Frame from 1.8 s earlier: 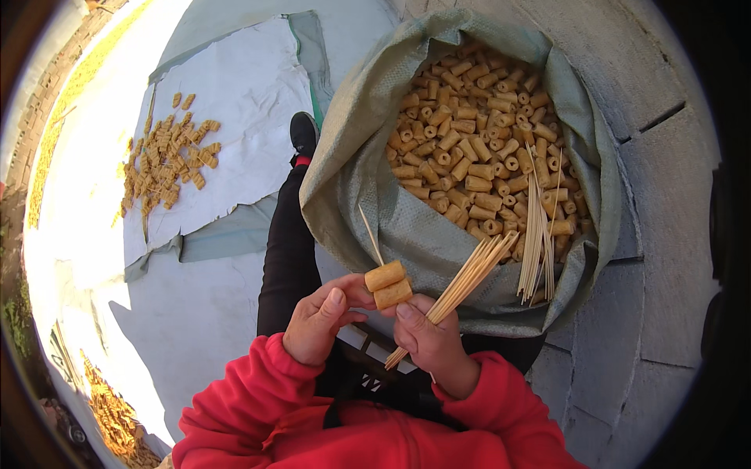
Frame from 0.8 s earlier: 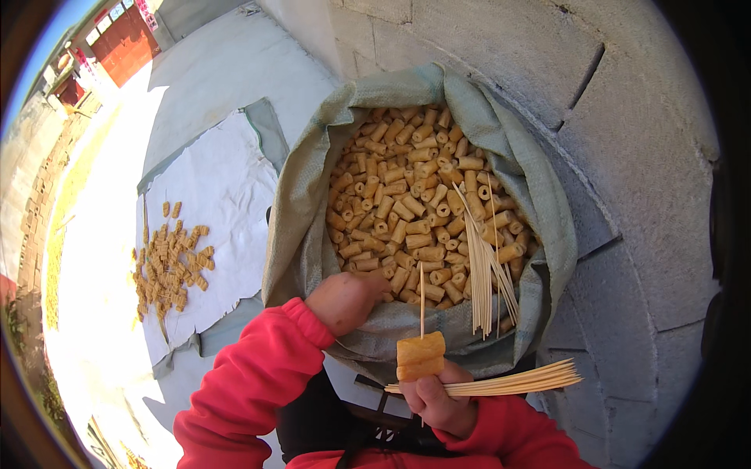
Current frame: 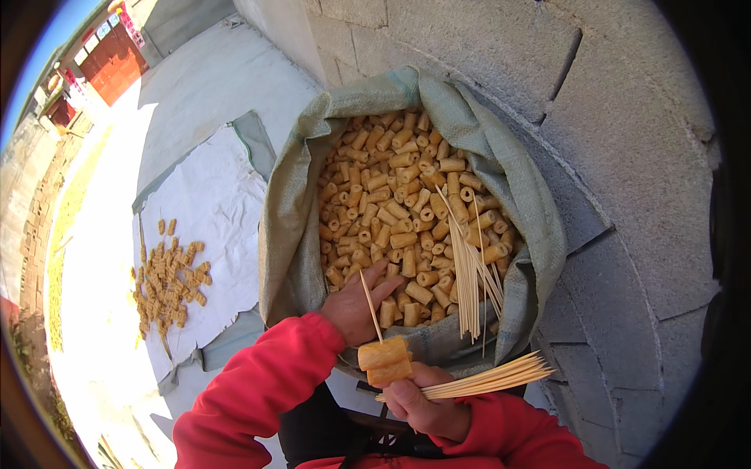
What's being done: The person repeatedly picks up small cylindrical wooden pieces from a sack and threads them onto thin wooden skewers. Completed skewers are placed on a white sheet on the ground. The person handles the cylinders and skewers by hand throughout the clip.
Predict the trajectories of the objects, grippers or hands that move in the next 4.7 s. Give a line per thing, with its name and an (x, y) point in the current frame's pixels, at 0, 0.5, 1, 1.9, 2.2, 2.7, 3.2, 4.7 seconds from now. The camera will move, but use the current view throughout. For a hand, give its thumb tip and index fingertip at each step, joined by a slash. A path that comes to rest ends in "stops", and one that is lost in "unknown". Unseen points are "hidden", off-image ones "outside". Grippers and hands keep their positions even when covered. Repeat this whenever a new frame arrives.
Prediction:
bundle of thin wooden skewers: (472, 385) (469, 374) (461, 368) (420, 364) (407, 372) (412, 366) (418, 366) (404, 387)
wooden skewer threaded with cylinders: (384, 354) (384, 345) (382, 343) (357, 350) (350, 356) (354, 355) (342, 368) (344, 369)
handful of tan cylindrical pieces: hidden (364, 253) (354, 267) (301, 302) (286, 322) (299, 339) (286, 347) (287, 348)
left hand: (376, 318)/(397, 280) (377, 259)/(369, 241) (365, 273)/(363, 251) (295, 282)/(307, 261) (277, 300)/(291, 278) (297, 316)/(309, 311) (274, 317)/(288, 319) (284, 332)/(298, 329)
right hand: (393, 386)/(374, 385) (395, 375)/(377, 377) (395, 371)/(377, 374) (376, 373)/(366, 378) (370, 379)/(362, 382) (373, 376)/(365, 380) (369, 389)/(362, 397) (368, 394)/(361, 397)

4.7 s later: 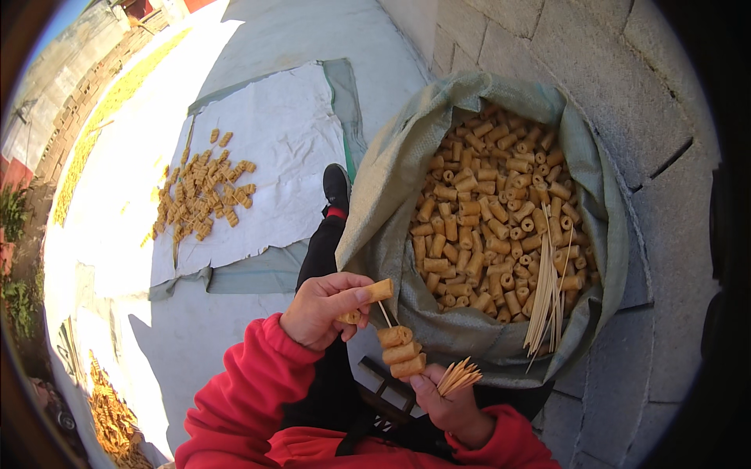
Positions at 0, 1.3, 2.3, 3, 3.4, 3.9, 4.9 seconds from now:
bundle of thin wooden skewers: (453, 380) (442, 379) (448, 380) (400, 360) (412, 360) (443, 380) (445, 386)
wooden skewer threaded with cylinders: (399, 345) (382, 355) (384, 350) hidden hidden hidden hidden
wooden skewer threaded with cylinders: hidden hidden hidden hidden (386, 345) (367, 362) (395, 351)
left hand: (364, 288)/(374, 289) (339, 274)/(361, 283) (365, 324)/(367, 341) (379, 360)/(391, 354) (388, 352)/(400, 352) (316, 281)/(355, 291) (394, 356)/(401, 358)
right hand: (416, 378)/(404, 378) (405, 388)/(395, 388) (407, 384)/(402, 394) (386, 388)/(378, 396) (389, 384)/(373, 384) (401, 394)/(385, 392) (406, 385)/(401, 382)

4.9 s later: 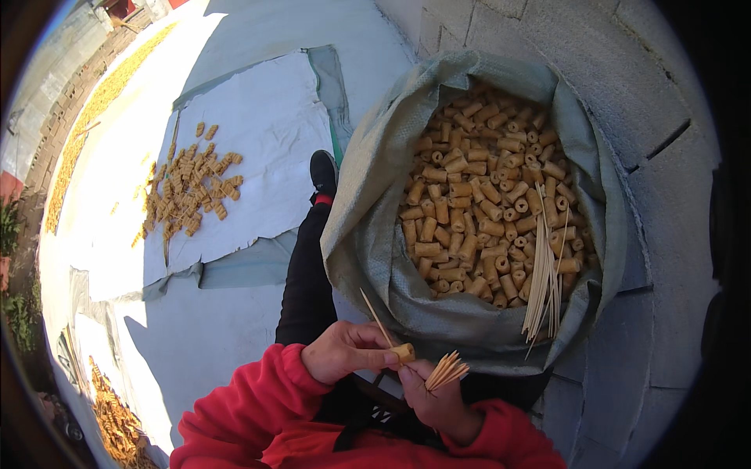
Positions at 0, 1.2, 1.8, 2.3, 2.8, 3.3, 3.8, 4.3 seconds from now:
bundle of thin wooden skewers: (442, 375) (494, 372) (486, 357) (483, 360) (473, 371) (475, 360) (480, 347) (480, 357)
wooden skewer threaded with cylinders: (390, 340) (433, 327) (427, 325) (421, 328) (414, 340) (416, 334) (410, 336) (417, 334)
handful of tan cylindrical pieces: hidden (417, 212) (388, 278) (379, 290) (354, 297) (359, 301) (342, 299) (369, 344)
left hand: (388, 346)/(396, 348) (441, 203)/(436, 185) (393, 244)/(410, 239) (383, 253)/(401, 262) (386, 290)/(384, 287) (381, 276)/(387, 278) (368, 275)/(369, 279) (402, 328)/(404, 329)
right hand: (403, 375)/(398, 372) (439, 361)/(422, 361) (435, 357)/(418, 358) (435, 359)/(419, 358) (428, 367)/(415, 363) (433, 361)/(416, 362) (428, 363)/(413, 367) (426, 364)/(415, 363)

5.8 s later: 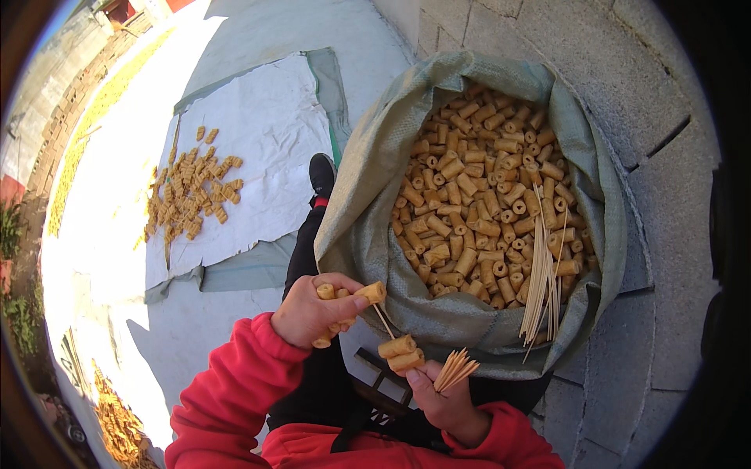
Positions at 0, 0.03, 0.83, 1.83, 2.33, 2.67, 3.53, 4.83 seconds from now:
bundle of thin wooden skewers: (451, 373) (453, 372) (447, 369) (458, 377) (425, 382) (448, 364) (431, 352) (402, 378)
wooden skewer threaded with cylinders: (397, 346) (397, 346) (372, 365) (384, 355) (376, 359) (384, 350) (108, 192) hidden
handful of tan cylindrical pieces: (334, 312) (336, 311) (312, 316) (323, 339) (321, 336) (320, 334) (195, 307) (350, 373)
left hand: (368, 299)/(366, 302) (370, 301)/(367, 304) (338, 321)/(337, 321) (325, 291)/(345, 334) (356, 298)/(348, 333) (344, 307)/(348, 321) (185, 274)/(195, 269) (352, 332)/(370, 342)
right hand: (409, 375)/(404, 379) (409, 374)/(404, 379) (401, 391)/(409, 406) (406, 385)/(405, 396) (399, 386)/(403, 390) (408, 378)/(397, 384) (399, 372)/(388, 376) (388, 391)/(375, 386)

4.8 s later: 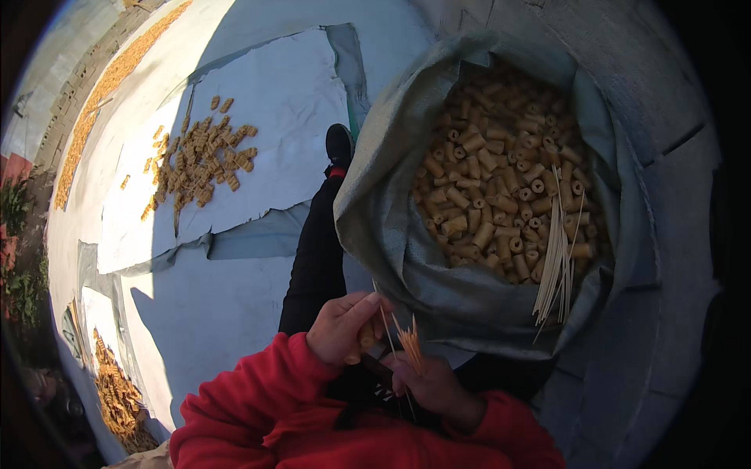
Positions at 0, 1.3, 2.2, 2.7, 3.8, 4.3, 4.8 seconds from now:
bundle of thin wooden skewers: (413, 352) (449, 360) (430, 372) (444, 365) (509, 352) (493, 363) (496, 349)
wooden skewer threaded with cylinders: (388, 331) (394, 333) (369, 360) (385, 344) (455, 316) (440, 321) (444, 315)
handful of tan cylindrical pieces: (361, 342) (345, 324) (318, 331) (354, 297) hidden hidden hidden
left hand: (367, 299)/(384, 311) (365, 292)/(372, 293) (364, 293)/(385, 254) (348, 292)/(363, 276) (443, 267)/(446, 264) (476, 245)/(474, 214) (440, 171)/(444, 170)
right hand: (397, 364)/(385, 358) (412, 365)/(401, 361) (398, 384)/(384, 380) (407, 373)/(396, 370) (453, 348)/(439, 348) (446, 354)/(432, 351) (447, 347)/(433, 343)

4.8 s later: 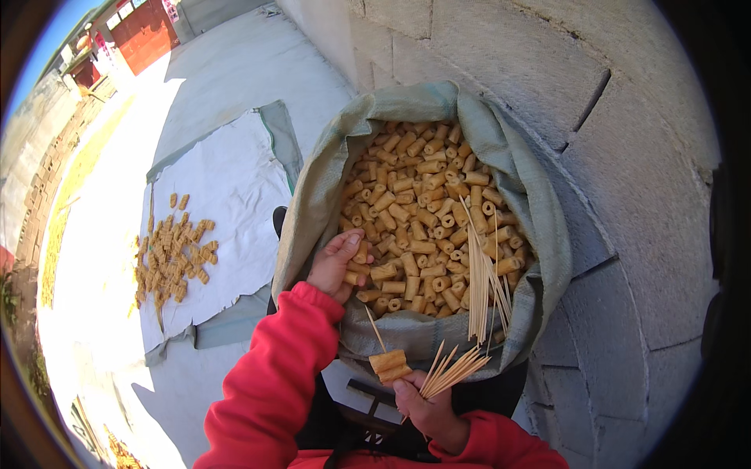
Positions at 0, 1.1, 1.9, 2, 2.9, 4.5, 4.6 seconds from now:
bundle of thin wooden skewers: (447, 376) (428, 387) (416, 393) (413, 395) (425, 391) (416, 386) (417, 386)
wooden skewer threaded with cylinders: (387, 359) (371, 366) (361, 380) (363, 381) (361, 369) (351, 375) (350, 375)
handful of tan cylindrical pieces: (357, 265) (319, 328) (311, 351) (311, 352) (321, 376) (310, 387) (309, 386)
left hand: (355, 237)/(362, 234) (332, 323)/(340, 318) (292, 317)/(314, 360) (297, 321)/(317, 360) (320, 336)/(337, 347) (327, 359)/(334, 371) (327, 358)/(335, 366)
right hand: (397, 385)/(386, 384) (390, 389)/(379, 392) (382, 404)/(375, 402) (382, 405)/(378, 403) (382, 398)/(383, 402) (379, 401)/(374, 405) (379, 401)/(373, 405)

